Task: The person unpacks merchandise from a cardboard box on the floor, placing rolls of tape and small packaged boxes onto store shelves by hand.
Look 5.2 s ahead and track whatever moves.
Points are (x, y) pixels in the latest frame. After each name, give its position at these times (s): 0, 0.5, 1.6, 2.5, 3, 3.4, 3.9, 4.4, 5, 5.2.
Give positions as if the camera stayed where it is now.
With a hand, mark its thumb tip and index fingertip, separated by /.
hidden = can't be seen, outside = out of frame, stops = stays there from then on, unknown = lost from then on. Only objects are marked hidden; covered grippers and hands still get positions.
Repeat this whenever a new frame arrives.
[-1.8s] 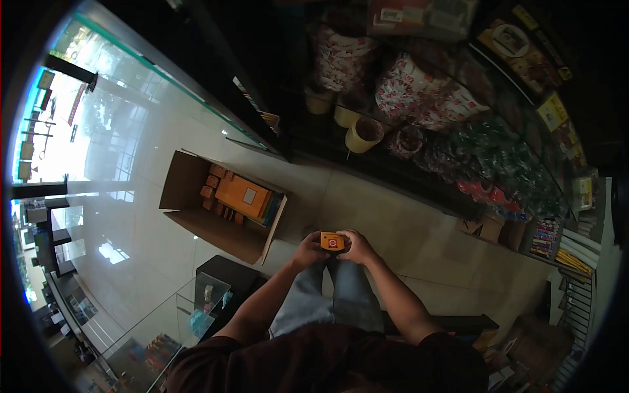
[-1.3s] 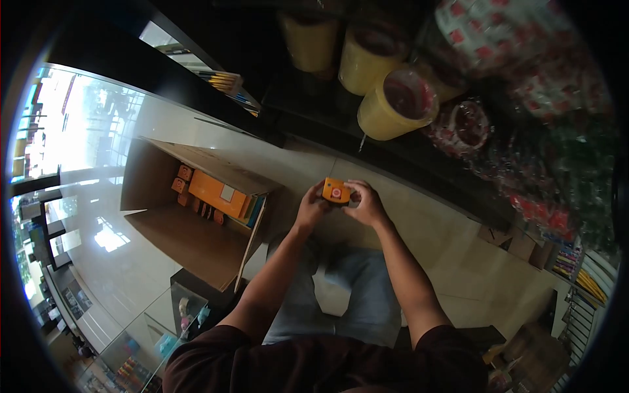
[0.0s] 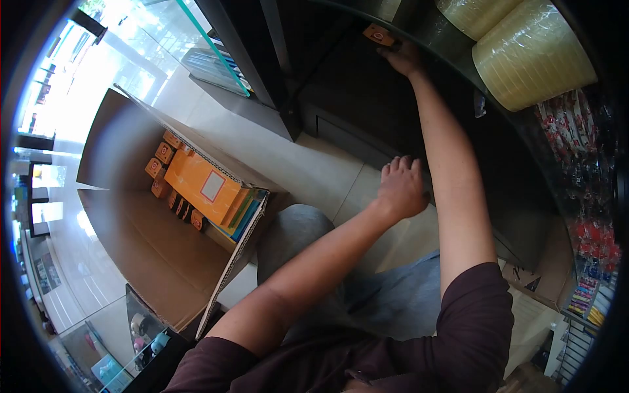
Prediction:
left hand: (423, 193)/(415, 161) (427, 200)/(418, 172) (428, 206)/(421, 179) (412, 176)/(411, 150) (378, 249)/(380, 230) (264, 360)/(254, 350) outside (137, 392)/(146, 386) (120, 370)/(127, 365) (114, 349)/(122, 346)
right hand: (377, 50)/(387, 33) (378, 49)/(386, 36) (375, 50)/(386, 33) (418, 169)/(421, 150) (423, 235)/(416, 208) (467, 377)/(467, 360) (496, 346)/(492, 325) outside (205, 374)/(216, 357) (194, 332)/(204, 315)

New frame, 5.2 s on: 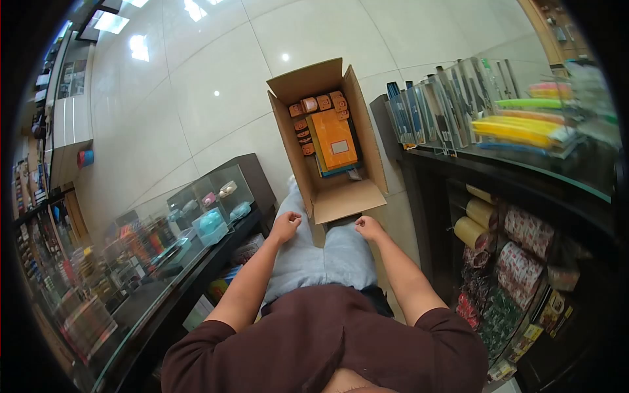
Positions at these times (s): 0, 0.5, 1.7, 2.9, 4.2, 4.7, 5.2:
small orange box: (343, 114) (343, 114) (335, 133) (360, 249) (410, 304) (392, 288) (406, 244)
left hand: (300, 220)/(298, 218) (331, 139)/(330, 139) (324, 128)/(327, 135) (354, 266)/(365, 238) (402, 320)/(418, 301) (383, 297)/(399, 280) (400, 249)/(413, 235)
right hand: (356, 228)/(358, 224) (335, 150)/(335, 143) (328, 133)/(342, 122) (356, 277)/(383, 258) (406, 325)/(424, 315) (389, 306)/(406, 296) (406, 258)/(418, 250)

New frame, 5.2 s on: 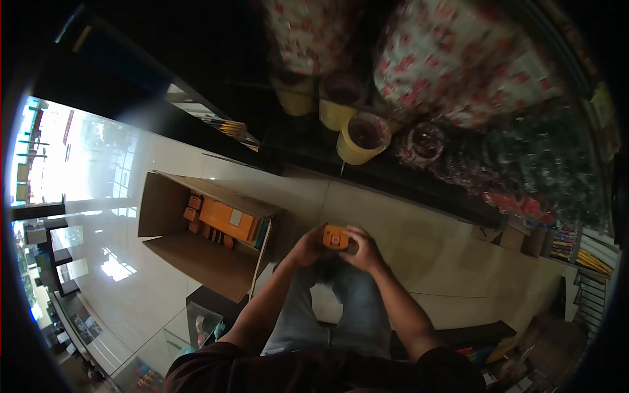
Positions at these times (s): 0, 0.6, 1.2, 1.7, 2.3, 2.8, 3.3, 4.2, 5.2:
small orange box: (336, 238) (327, 157) (320, 153) (323, 145) (324, 119) (323, 115) (325, 116) hidden hidden
left hand: (329, 252)/(326, 222) (319, 166)/(317, 145) (313, 164)/(309, 145) (318, 165)/(311, 148) (317, 168)/(313, 149) (317, 168)/(314, 149) (319, 168)/(315, 149) (295, 338)/(298, 328) unknown
right hand: (343, 254)/(346, 231) (331, 170)/(334, 155) (325, 164)/(327, 151) (326, 156)/(323, 148) (328, 125)/(326, 120) (327, 121)/(325, 115) (323, 124)/(322, 116) (353, 324)/(356, 313) unknown

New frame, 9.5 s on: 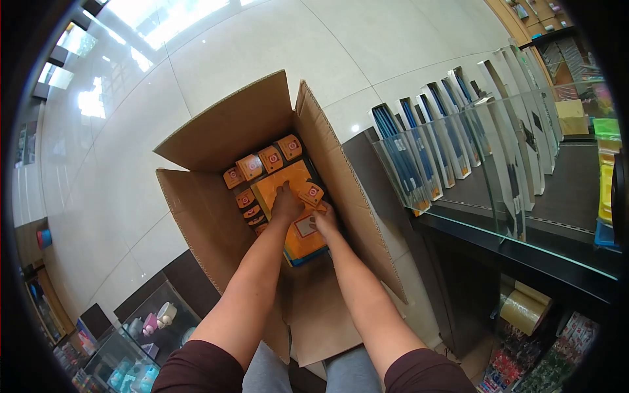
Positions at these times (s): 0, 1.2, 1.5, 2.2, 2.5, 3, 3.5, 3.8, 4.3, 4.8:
small orange box: (312, 194) outside outside outside outside outside outside (476, 377) (466, 306) (474, 288)
left hand: (301, 204)/(288, 184) outside outside outside outside outside outside (456, 376)/(459, 365) (452, 301)/(454, 293) (465, 282)/(468, 275)
right hand: (311, 211)/(319, 201) outside outside outside outside outside outside (456, 381)/(464, 370) (452, 312)/(466, 301) (463, 294)/(476, 284)

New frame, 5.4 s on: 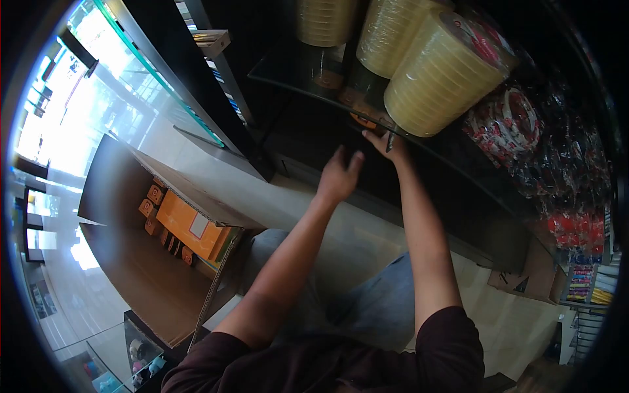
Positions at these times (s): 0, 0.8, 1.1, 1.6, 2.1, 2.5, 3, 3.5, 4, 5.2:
right hand: (365, 133)/(374, 115) (356, 105)/(363, 90) (353, 106)/(360, 92) (351, 108)/(357, 94) (371, 163)/(376, 145) (401, 354)/(402, 345) (464, 384)/(464, 376) outside unknown

